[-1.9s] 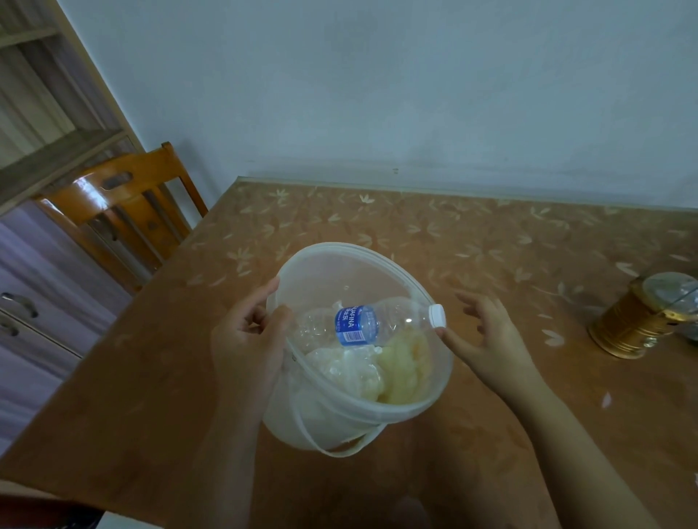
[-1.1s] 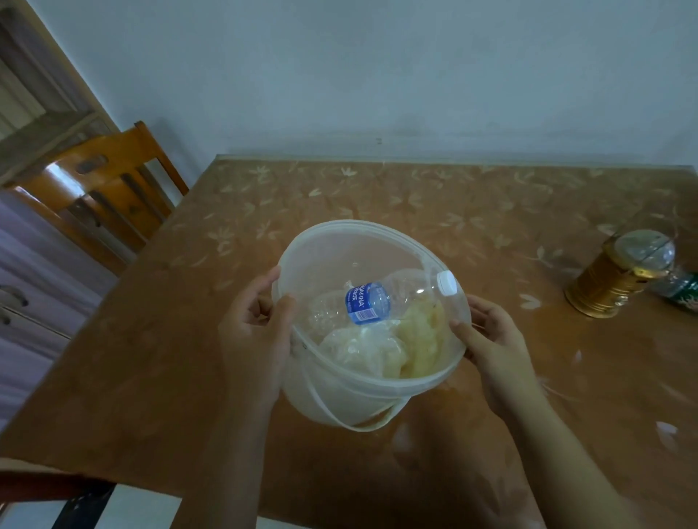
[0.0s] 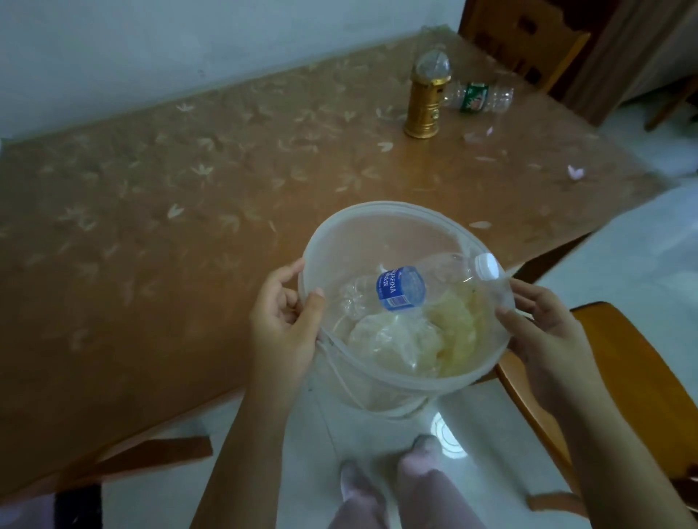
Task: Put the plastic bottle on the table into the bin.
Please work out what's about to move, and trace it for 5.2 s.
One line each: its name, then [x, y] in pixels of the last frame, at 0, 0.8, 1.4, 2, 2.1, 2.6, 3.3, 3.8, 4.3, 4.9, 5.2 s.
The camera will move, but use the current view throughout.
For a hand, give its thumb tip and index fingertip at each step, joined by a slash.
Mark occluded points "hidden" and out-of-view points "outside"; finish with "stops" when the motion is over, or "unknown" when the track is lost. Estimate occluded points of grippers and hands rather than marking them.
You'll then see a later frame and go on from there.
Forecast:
translucent plastic bin: [404, 303] outside outside hidden hidden hidden outside outside outside outside outside
left hand: [316, 287]/[308, 257] outside outside unknown
right hand: [498, 301]/[499, 280] outside unknown

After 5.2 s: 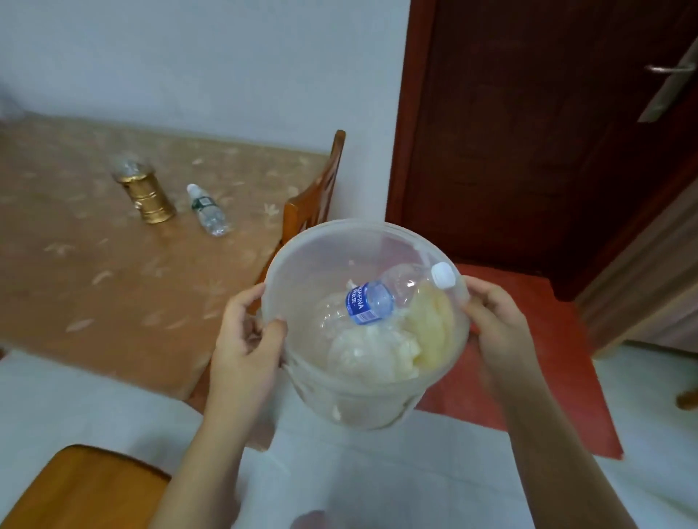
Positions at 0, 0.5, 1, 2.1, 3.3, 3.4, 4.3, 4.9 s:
translucent plastic bin: [364, 319] [227, 225] [170, 193] [120, 210] [143, 183] [145, 181] [163, 184] [156, 187]
clear plastic bottle with green label: [206, 210] [206, 210] [206, 210] [204, 211] [206, 162] [206, 156] [155, 190] [123, 196]
left hand: [281, 312]/[273, 283] [152, 217]/[141, 193] [101, 191]/[83, 168] [46, 220]/[14, 206] unknown
right hand: [457, 299]/[453, 279] [299, 205]/[291, 191] [229, 176]/[219, 164] [201, 226]/[219, 220] unknown

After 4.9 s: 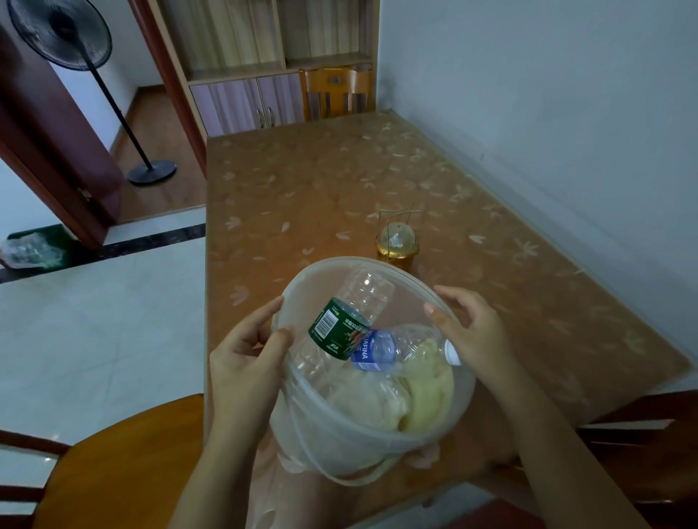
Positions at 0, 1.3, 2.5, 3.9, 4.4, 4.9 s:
translucent plastic bin: [371, 365] [305, 368] outside outside outside outside
clear plastic bottle with green label: [339, 327] [271, 347] outside outside outside outside
left hand: [286, 327]/[284, 297] [223, 364]/[211, 335] outside outside outside outside
right hand: [424, 304]/[429, 284] [400, 354]/[401, 327] outside outside outside outside

